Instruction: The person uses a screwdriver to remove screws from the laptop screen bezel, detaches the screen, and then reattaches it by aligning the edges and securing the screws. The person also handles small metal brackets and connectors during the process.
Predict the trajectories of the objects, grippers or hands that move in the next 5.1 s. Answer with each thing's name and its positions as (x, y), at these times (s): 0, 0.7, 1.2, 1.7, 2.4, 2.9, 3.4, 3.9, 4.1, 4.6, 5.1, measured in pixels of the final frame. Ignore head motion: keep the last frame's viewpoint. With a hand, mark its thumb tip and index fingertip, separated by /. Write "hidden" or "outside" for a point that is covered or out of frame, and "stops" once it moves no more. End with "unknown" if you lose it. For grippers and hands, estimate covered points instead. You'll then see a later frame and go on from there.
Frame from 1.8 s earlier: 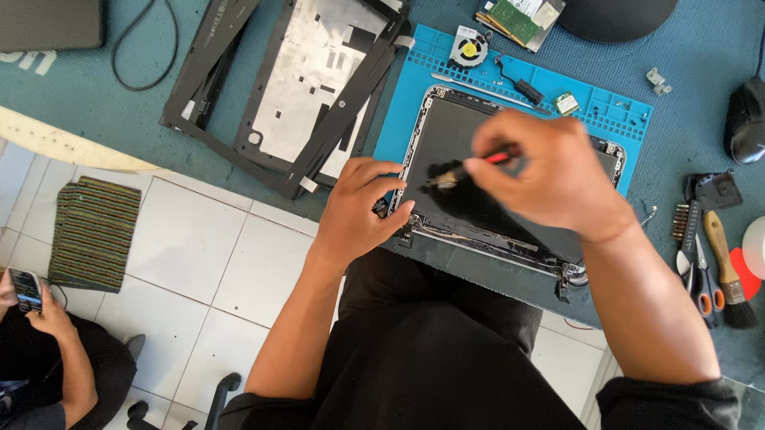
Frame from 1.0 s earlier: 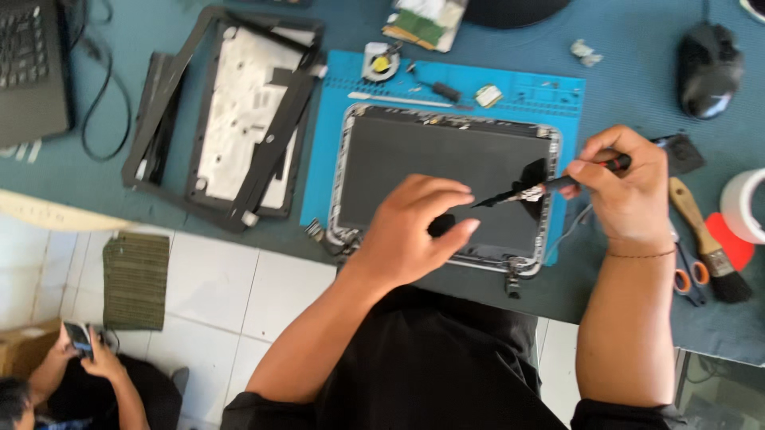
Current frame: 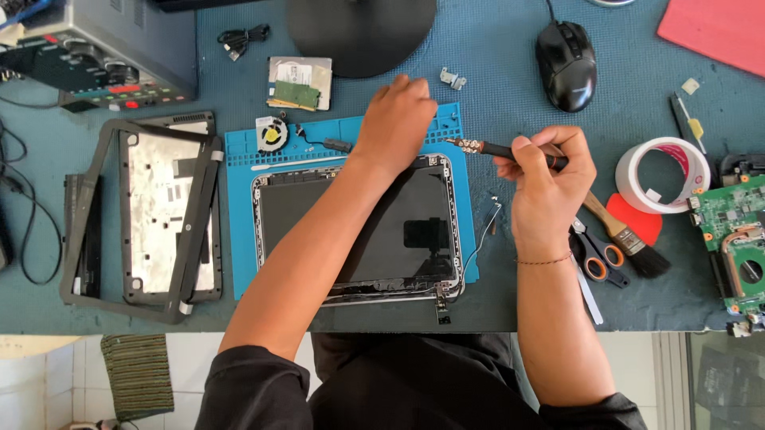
black and red screwdriver: (507, 152) (409, 199) (271, 291) (245, 299) (237, 308) (230, 315) (242, 316) (239, 311) (233, 319) (221, 324) (220, 323)
left hand: (407, 117)/(416, 127) (201, 303)/(230, 283) (270, 346)/(242, 304) (263, 349)/(247, 307) (260, 347)/(240, 310) (260, 346)/(242, 310) (261, 345)/(240, 307) (271, 344)/(240, 307) (265, 347)/(241, 304) (271, 344)/(243, 302) (275, 341)/(246, 299)
right hand: (523, 138)/(532, 149) (405, 187)/(424, 185) (268, 292)/(272, 279) (238, 297)/(245, 292) (229, 306)/(246, 298) (215, 326)/(236, 305) (243, 318)/(247, 311) (236, 323)/(245, 302) (235, 322)/(239, 316) (225, 328)/(230, 322) (222, 325)/(222, 320)

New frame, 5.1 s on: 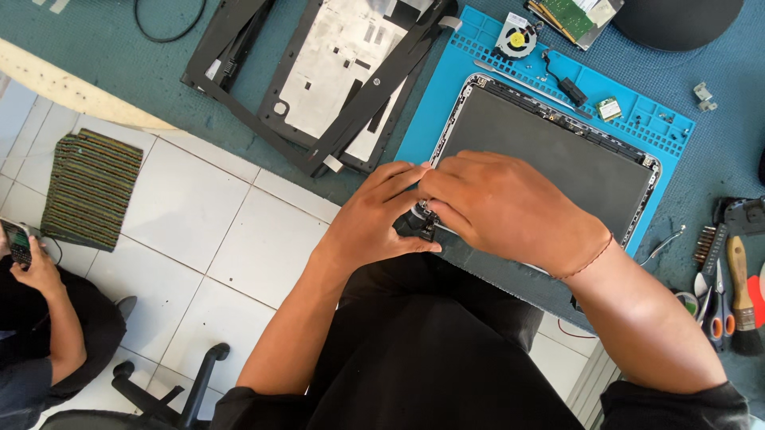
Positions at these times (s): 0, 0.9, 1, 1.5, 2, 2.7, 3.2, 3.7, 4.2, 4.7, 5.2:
black and red screwdriver: (429, 203) (435, 200) (436, 207) (442, 206) (443, 202) (436, 201) (436, 209) (446, 199) (437, 199) stops
right hand: (432, 206)/(435, 201) (437, 200)/(439, 197) (448, 205)/(434, 207) (439, 211)/(431, 201) (434, 207)/(439, 193) (437, 202)/(440, 198) (444, 208)/(431, 209) (434, 201)/(438, 187) (443, 196)/(440, 193) (425, 198)/(437, 185) (440, 209)/(438, 200)

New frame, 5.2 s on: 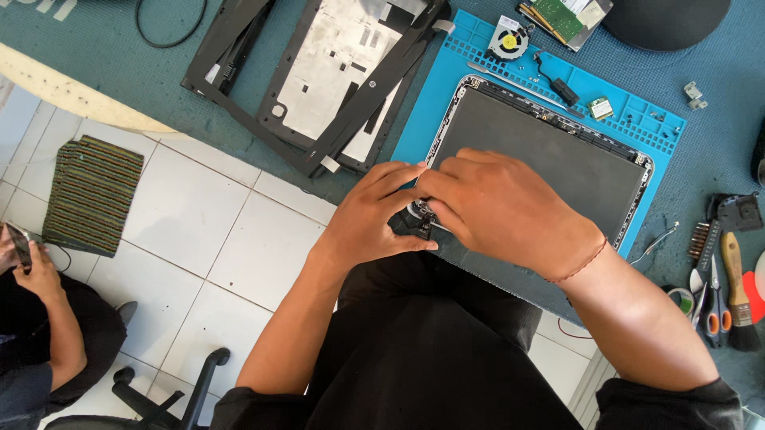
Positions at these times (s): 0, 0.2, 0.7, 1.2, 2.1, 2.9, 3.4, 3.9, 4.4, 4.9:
black and red screwdriver: (429, 201) (437, 204) (540, 199) (650, 222) (734, 214) (689, 213) (562, 223) (470, 201) (467, 199) (448, 206)
left hand: (438, 247)/(431, 193) (436, 250)/(430, 192) (438, 222)/(434, 183) (609, 237)/(608, 222) (669, 117)/(655, 119) (630, 139)/(609, 153) (463, 241)/(451, 202) (444, 251)/(430, 208) stops
right hand: (433, 206)/(432, 197) (444, 202)/(427, 201) (542, 190)/(557, 174) (670, 206)/(677, 211) (757, 209)/(762, 222) (713, 201)/(717, 212) (566, 220)/(581, 214) (467, 195)/(480, 193) (465, 194)/(479, 193) (437, 206)/(465, 208)

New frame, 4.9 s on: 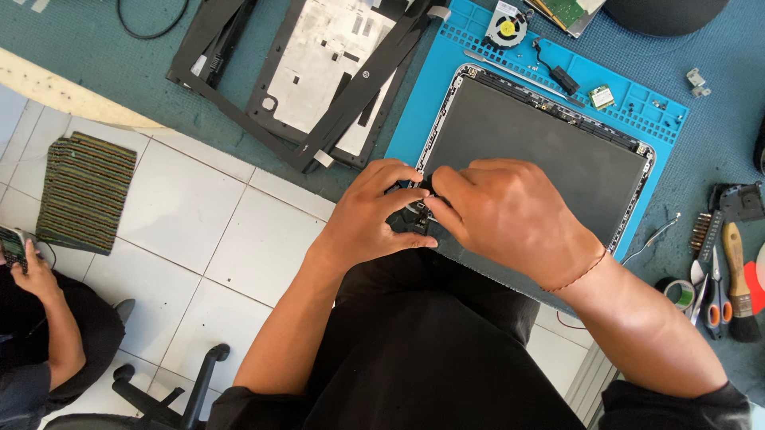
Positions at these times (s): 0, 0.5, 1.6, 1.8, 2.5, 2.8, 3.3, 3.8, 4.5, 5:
right hand: (431, 199)/(460, 200) (428, 201)/(471, 198) (425, 202)/(439, 188) (434, 201)/(436, 198) (425, 198)/(438, 186) (438, 204)/(430, 199) (437, 199)/(429, 196) (424, 201)/(433, 184) (449, 198)/(430, 198) (422, 204)/(432, 185)

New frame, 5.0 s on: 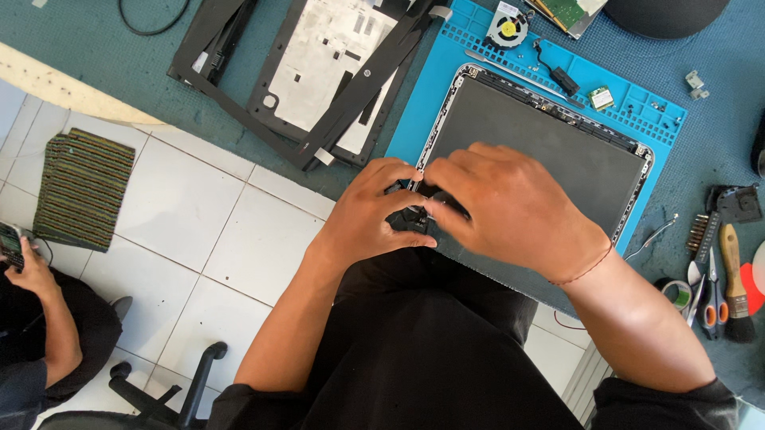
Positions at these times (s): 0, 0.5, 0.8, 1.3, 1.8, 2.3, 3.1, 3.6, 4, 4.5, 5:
black and red screwdriver: (443, 197) (448, 191) (448, 201) (446, 193) (445, 192) (445, 197) (450, 199) (453, 197) (452, 202) (465, 194) (563, 191)
right hand: (422, 202)/(433, 184) (434, 191)/(449, 182) (438, 203)/(440, 192) (434, 197)/(448, 185) (439, 196)/(450, 188) (443, 198)/(438, 192) (446, 198)/(437, 190) (436, 199)/(442, 187) (436, 203)/(440, 192) (463, 193)/(453, 187) (562, 178)/(580, 164)

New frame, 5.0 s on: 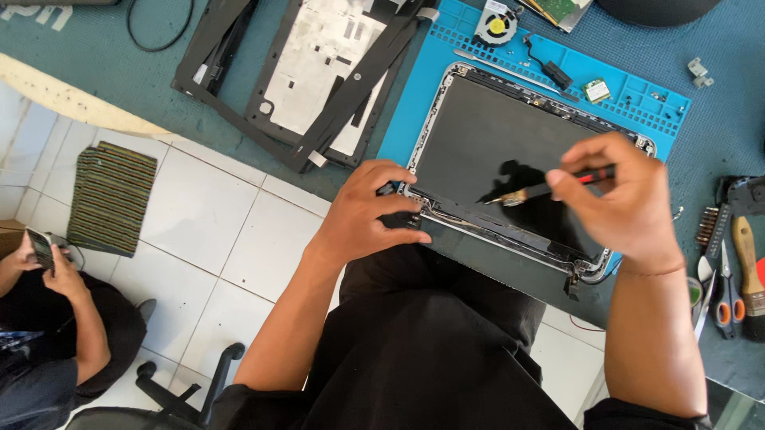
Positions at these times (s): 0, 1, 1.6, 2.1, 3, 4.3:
black and red screwdriver: (552, 186) (644, 173) (725, 162) outside outside (743, 192)
metal laptop hinge bracket: (416, 214) (430, 192) (441, 177) stops
left hand: (430, 240)/(418, 212) (473, 207)/(461, 184) (659, 158)/(661, 144) (693, 96)/(683, 107) (634, 137)/(638, 136) (587, 291)/(603, 294)
right hand: (551, 173)/(568, 159) (657, 147)/(660, 160) (741, 143)/(745, 153) outside outside (597, 297)/(610, 286)

